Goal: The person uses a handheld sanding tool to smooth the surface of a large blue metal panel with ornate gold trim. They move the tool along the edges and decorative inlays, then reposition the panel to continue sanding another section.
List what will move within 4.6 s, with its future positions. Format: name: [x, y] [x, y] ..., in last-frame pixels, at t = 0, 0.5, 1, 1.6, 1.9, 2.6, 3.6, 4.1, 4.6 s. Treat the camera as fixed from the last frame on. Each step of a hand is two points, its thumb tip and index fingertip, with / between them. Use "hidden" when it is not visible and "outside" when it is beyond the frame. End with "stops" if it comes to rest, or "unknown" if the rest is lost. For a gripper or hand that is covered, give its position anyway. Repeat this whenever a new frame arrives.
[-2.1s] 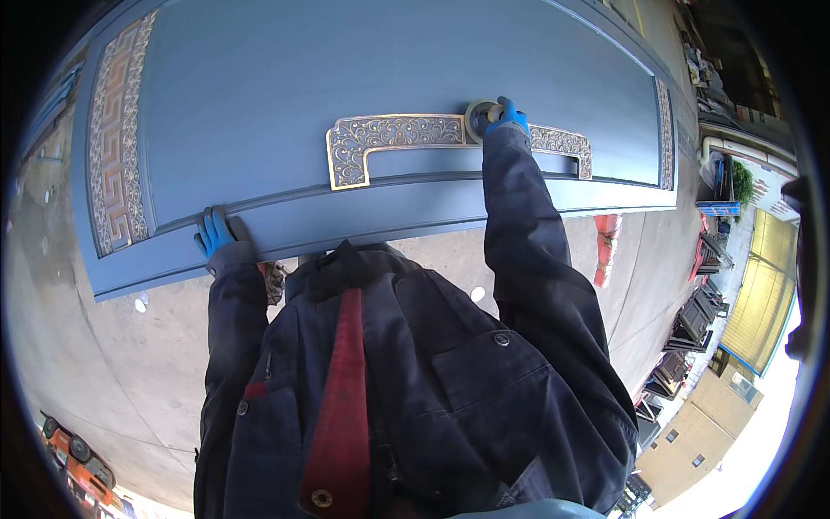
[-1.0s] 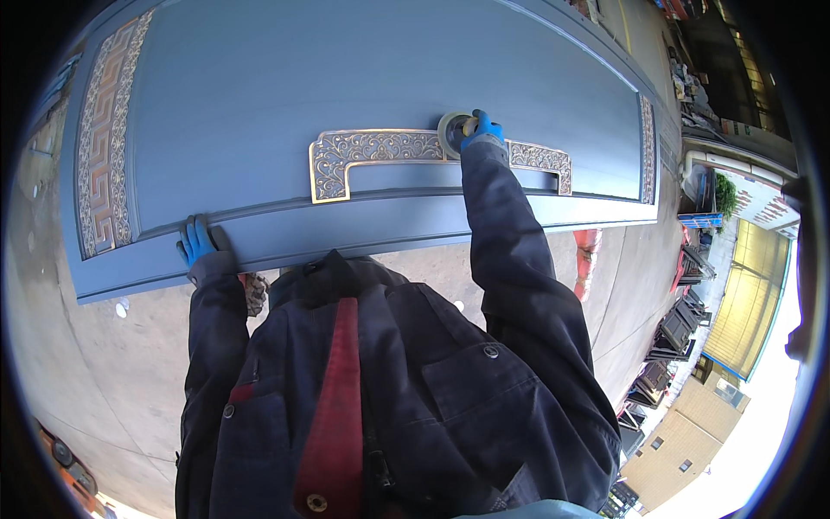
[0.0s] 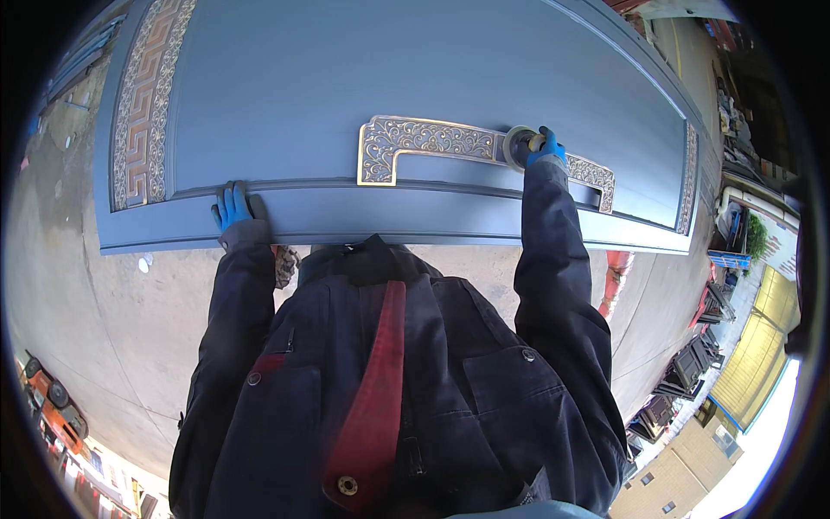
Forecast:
handheld round disc sander: [527, 145] [467, 125] [474, 130] [422, 127] [511, 139] [392, 164] [366, 171] [392, 172] [381, 185]
right hand: [515, 143]/[537, 127] [460, 127]/[477, 101] [466, 133]/[485, 108] [422, 140]/[435, 105] [507, 142]/[524, 120] [392, 175]/[399, 137] [370, 186]/[369, 151] [394, 188]/[397, 151] [389, 204]/[387, 167]

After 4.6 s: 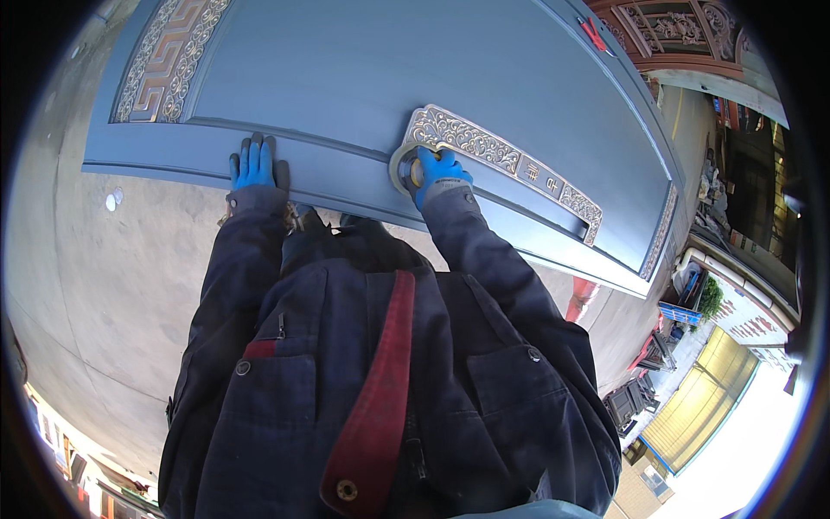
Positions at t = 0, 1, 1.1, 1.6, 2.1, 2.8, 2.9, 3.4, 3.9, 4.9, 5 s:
handheld round disc sander: [412, 170] [446, 149] [429, 162] [429, 170] [444, 145] [526, 176] [524, 174] [527, 183] [534, 179] [548, 187] [537, 180]
left hand: [280, 164]/[263, 142] [281, 163]/[264, 140] [282, 163]/[265, 140] [280, 163]/[265, 138] [273, 161]/[261, 136] [292, 161]/[272, 138] [291, 162]/[271, 139] [294, 166]/[275, 145] [319, 165]/[299, 146] [377, 184]/[360, 166] [377, 184]/[359, 165]
right hand: [416, 190]/[422, 154] [436, 161]/[458, 131] [428, 173]/[443, 139] [424, 186]/[438, 154] [439, 155]/[451, 125] [522, 184]/[538, 162] [522, 183]/[536, 161] [527, 189]/[536, 169] [529, 191]/[538, 168] [542, 191]/[555, 171] [532, 184]/[546, 164]

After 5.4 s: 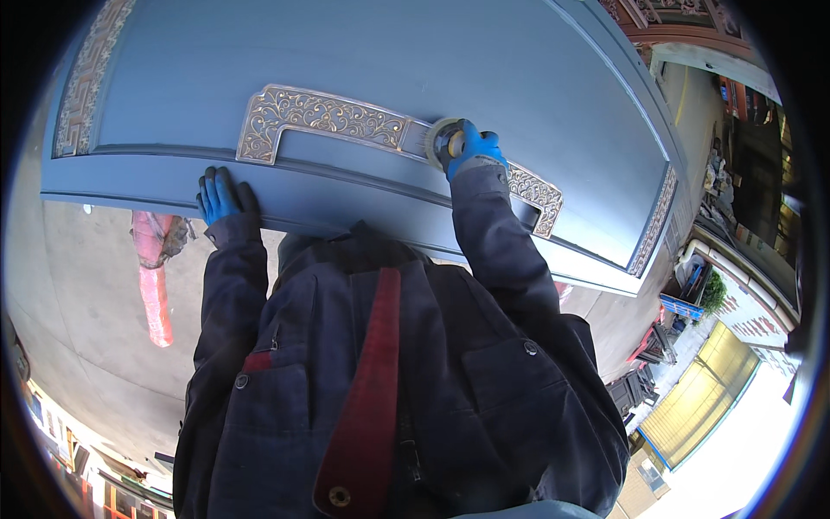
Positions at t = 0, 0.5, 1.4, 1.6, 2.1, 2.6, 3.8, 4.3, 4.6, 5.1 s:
handheld round disc sander: [450, 144] [439, 134] [453, 160] [432, 150] [446, 161] [486, 180] [477, 183] [528, 193] [525, 187] [471, 170]
left hand: [242, 183]/[221, 167] [241, 183]/[221, 167] [241, 182]/[222, 165] [240, 182]/[220, 166] [241, 183]/[222, 166] [241, 182]/[222, 167] [233, 180]/[216, 166] [226, 177]/[205, 163] [232, 181]/[213, 164] [229, 187]/[220, 169]
right hand: [442, 154]/[463, 125] [434, 149]/[457, 116] [442, 170]/[458, 137] [422, 162]/[440, 130] [436, 172]/[455, 140] [470, 184]/[490, 155] [466, 191]/[499, 170] [516, 192]/[548, 193] [510, 182]/[546, 179] [456, 176]/[487, 150]

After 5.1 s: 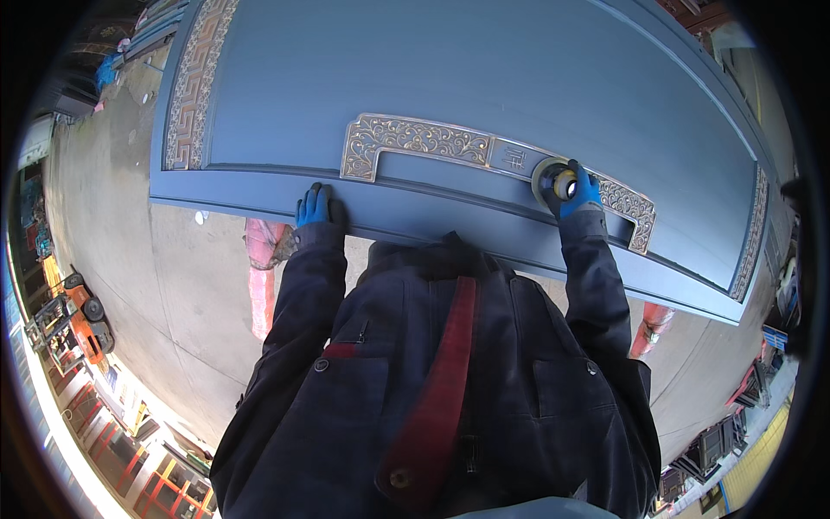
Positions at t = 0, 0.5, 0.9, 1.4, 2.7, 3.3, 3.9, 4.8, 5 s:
handheld round disc sander: [560, 184] [470, 161] [467, 168] [438, 163] [397, 147] [419, 145] [392, 147] [395, 147] [398, 134]
left hand: [335, 203]/[327, 187] [318, 196]/[308, 178] [318, 198]/[308, 179] [317, 198]/[307, 180] [320, 200]/[311, 180] stops
right hand: [547, 191]/[573, 162] [453, 168]/[487, 140] [455, 176]/[482, 147] [423, 168]/[453, 134] [391, 157]/[407, 121] [403, 155]/[433, 122] [383, 167]/[400, 125] [390, 167]/[401, 120] [391, 157]/[405, 110]

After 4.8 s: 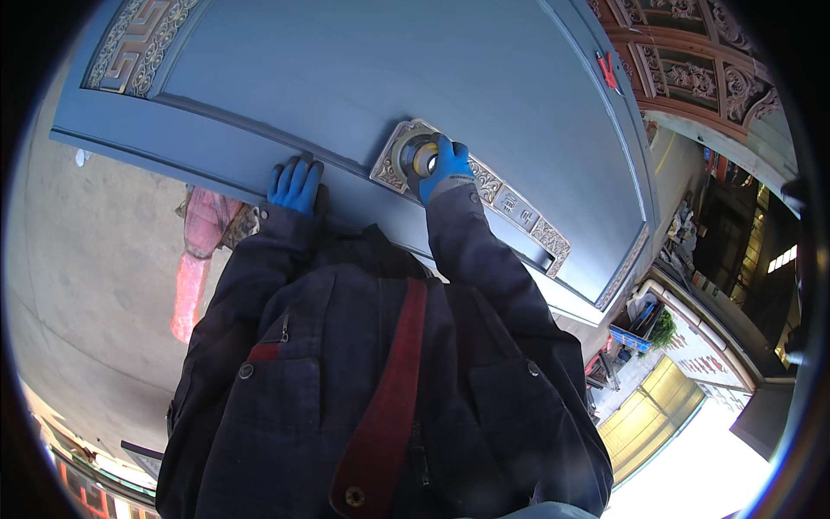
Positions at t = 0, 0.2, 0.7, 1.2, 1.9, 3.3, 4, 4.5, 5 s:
handheld round disc sander: [421, 158] [433, 148] [413, 175] [422, 171] [402, 181] [426, 152] [408, 171] [427, 165] [476, 196]
right hand: [409, 176]/[437, 134] [416, 167]/[449, 128] [407, 188]/[432, 146] [407, 191]/[432, 152] [399, 208]/[413, 162] [414, 173]/[443, 137] [404, 191]/[427, 148] [419, 182]/[445, 145] [468, 201]/[497, 183]

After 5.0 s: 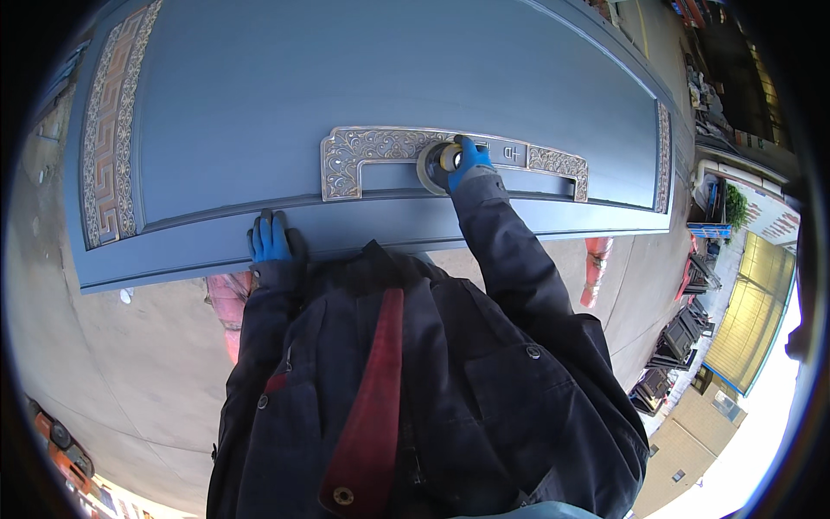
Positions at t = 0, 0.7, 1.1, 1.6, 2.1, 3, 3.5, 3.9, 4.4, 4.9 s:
handheld round disc sander: [444, 162] [403, 153] [442, 155] [456, 162] [526, 215] [550, 167] [545, 166] [544, 163] [478, 126] [446, 122]
left hand: [291, 233]/[277, 213] [290, 233]/[276, 214] [292, 233]/[277, 214] [291, 234]/[277, 214] [303, 225]/[293, 205] [423, 233]/[411, 220] [420, 229]/[413, 216] stops
right hand: [437, 170]/[457, 138] [392, 163]/[412, 128] [428, 165]/[453, 135] [447, 171]/[467, 139] [518, 222]/[540, 197] [547, 175]/[552, 147] [538, 167]/[558, 147] [537, 164]/[558, 146] [482, 138]/[483, 101] [458, 131]/[447, 100]

